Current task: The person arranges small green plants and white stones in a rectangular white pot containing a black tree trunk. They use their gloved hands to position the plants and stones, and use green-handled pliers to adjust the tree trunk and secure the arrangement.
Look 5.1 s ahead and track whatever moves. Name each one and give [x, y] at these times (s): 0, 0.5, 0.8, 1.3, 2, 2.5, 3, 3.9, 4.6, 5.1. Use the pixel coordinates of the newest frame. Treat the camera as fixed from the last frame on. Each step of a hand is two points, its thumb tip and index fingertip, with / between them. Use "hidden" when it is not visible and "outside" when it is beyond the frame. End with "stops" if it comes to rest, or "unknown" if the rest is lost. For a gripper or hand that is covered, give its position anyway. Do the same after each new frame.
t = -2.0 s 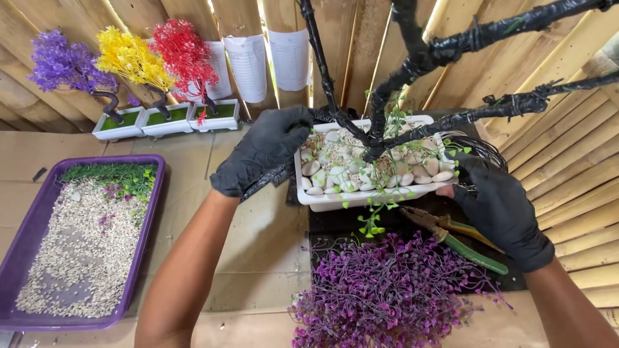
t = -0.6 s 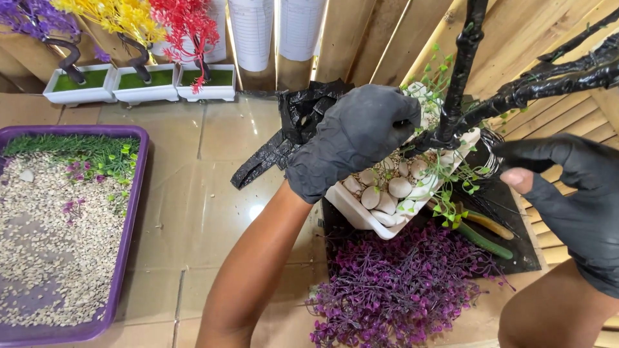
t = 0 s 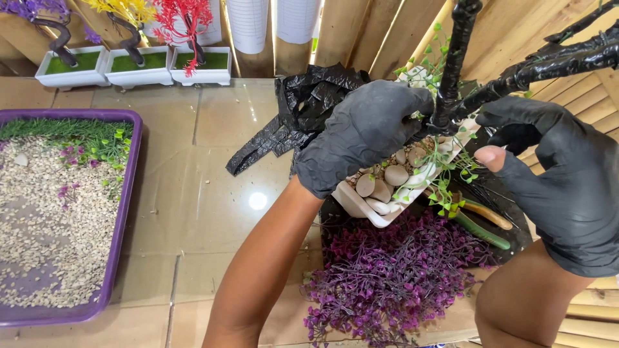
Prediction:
white rectangular pot with stones and black tree trunk: [408, 155] [408, 154] [408, 152] [402, 154] [408, 154] [415, 155] [418, 154] [420, 158] [403, 151] [429, 168]
left hand: [417, 123]/[427, 111] [420, 122]/[422, 115] [412, 125]/[413, 124] [401, 104]/[402, 117] [399, 120]/[427, 105] [419, 125]/[417, 119] [421, 126]/[409, 129] [393, 129]/[416, 114] [340, 127]/[345, 124] [362, 175]/[379, 166]
right hand: [478, 143]/[492, 115] [475, 150]/[484, 116] [469, 150]/[477, 119] [477, 148]/[485, 117] [493, 174]/[499, 146] [491, 166]/[494, 150] [471, 146]/[476, 125] [541, 172]/[541, 156] [457, 173]/[474, 193] [466, 161]/[457, 145]

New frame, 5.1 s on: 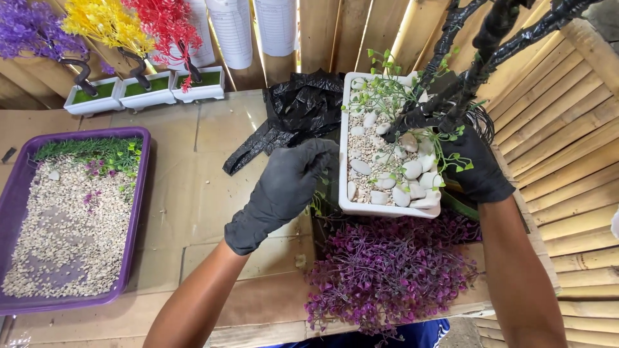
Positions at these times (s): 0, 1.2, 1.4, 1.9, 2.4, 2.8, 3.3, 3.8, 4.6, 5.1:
left hand: [326, 153]/[340, 145] [398, 127]/[395, 135] [397, 132]/[394, 137] [410, 136]/[405, 137] [386, 135]/[392, 133] [398, 137]/[403, 115] [391, 139]/[401, 124] [386, 142]/[380, 122] [406, 132]/[399, 135] [411, 132]/[396, 138]
right hand: [430, 138]/[422, 126] [464, 168]/[467, 148] [467, 171]/[467, 152] [469, 175]/[468, 157] [494, 186]/[492, 164] [490, 187]/[488, 168] [477, 195]/[471, 175] [466, 196]/[466, 177] [462, 202]/[459, 184] [462, 204]/[459, 185]

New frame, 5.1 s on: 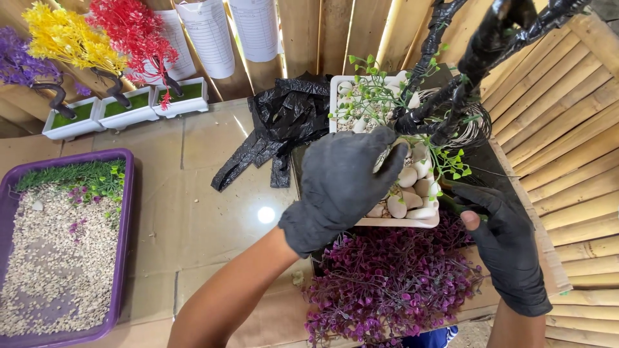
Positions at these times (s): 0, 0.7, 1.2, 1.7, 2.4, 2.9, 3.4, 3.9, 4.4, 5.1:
small green plant sprig: hidden hidden hidden hidden hidden [257, 232] [242, 239] stops
left hand: [404, 144]/[389, 149] [411, 143]/[407, 104] [413, 136]/[408, 109] [412, 150]/[398, 118] [255, 225]/[262, 225] [272, 233]/[259, 201] [328, 247]/[323, 212] [336, 247]/[337, 223] [321, 249]/[324, 230] [317, 250]/[320, 230]
right hand: [464, 212]/[460, 190] [469, 208]/[467, 190] [474, 216]/[471, 197] [489, 225]/[484, 206] [477, 204]/[479, 178] [507, 178]/[508, 165] [517, 180]/[517, 182] [503, 175]/[497, 171] [487, 173]/[484, 173] [481, 178]/[484, 179]

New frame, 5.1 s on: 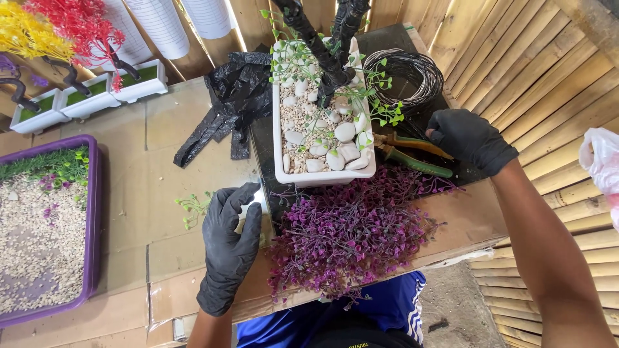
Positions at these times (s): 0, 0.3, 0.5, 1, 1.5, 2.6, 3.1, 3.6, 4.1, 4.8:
left hand: [252, 205]/[253, 186] [251, 206]/[252, 187] [250, 204]/[251, 186] [222, 185]/[224, 165] [296, 104]/[287, 117] [307, 131]/[276, 133] [311, 129]/[277, 133] [304, 126]/[277, 127] [303, 123]/[289, 100] [308, 128]/[300, 79]
right hand: [428, 132]/[434, 133] [427, 132]/[437, 138] [428, 131]/[441, 139] [458, 121]/[447, 110] [411, 93]/[413, 81] [419, 136]/[422, 130] [439, 127]/[446, 132] [425, 112]/[429, 116] [421, 104]/[430, 118] [434, 114]/[415, 99]

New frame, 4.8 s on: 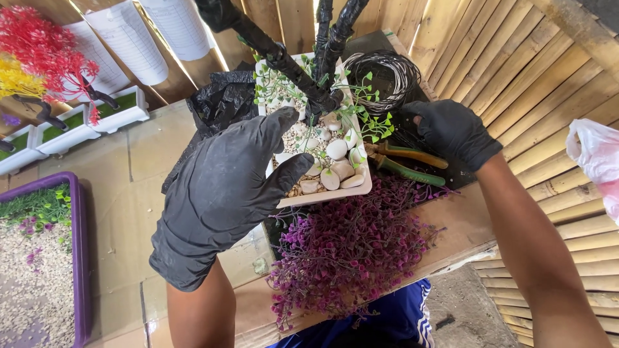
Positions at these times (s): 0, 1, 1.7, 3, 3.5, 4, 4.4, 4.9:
pliers with green and yellow handles: [401, 160] [401, 160] [400, 163] [395, 176] stops
left hand: [304, 159]/[290, 108] [304, 160]/[290, 113] [306, 159]/[294, 114] [299, 160]/[287, 113] [303, 165]/[291, 118] [319, 174]/[313, 129] [389, 197]/[385, 169] [443, 260]/[436, 217]
right hand: [424, 121]/[404, 106] [397, 138]/[402, 133] [401, 140]/[407, 146] [403, 143]/[415, 150] [402, 142]/[410, 149] [424, 133]/[425, 125] [432, 147]/[427, 140] [411, 157]/[421, 154]

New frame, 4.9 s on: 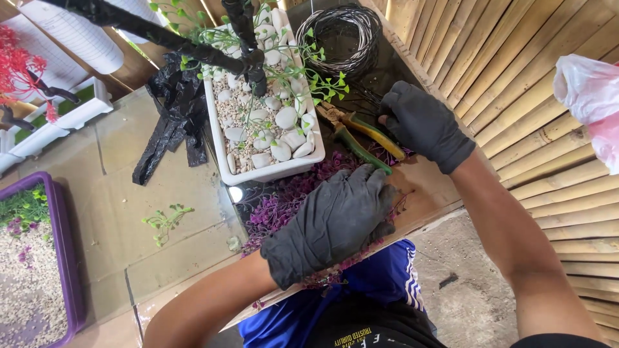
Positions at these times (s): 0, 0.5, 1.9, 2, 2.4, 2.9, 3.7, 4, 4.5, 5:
left hand: [398, 217]/[389, 174] [347, 230]/[318, 226] [237, 74]/[232, 73] [224, 75]/[228, 77] [218, 90]/[230, 90] [211, 84]/[207, 82] [158, 109]/[181, 117] [204, 98]/[204, 106] [223, 70]/[229, 68] [238, 65]/[235, 55]
right hand: [378, 116]/[388, 111] [381, 98]/[396, 105] [258, 171]/[240, 145] [253, 166]/[241, 140] [246, 153]/[243, 121] [243, 134]/[239, 110] [201, 189]/[179, 157] [200, 167]/[194, 137] [263, 57]/[270, 41] [246, 53]/[222, 52]

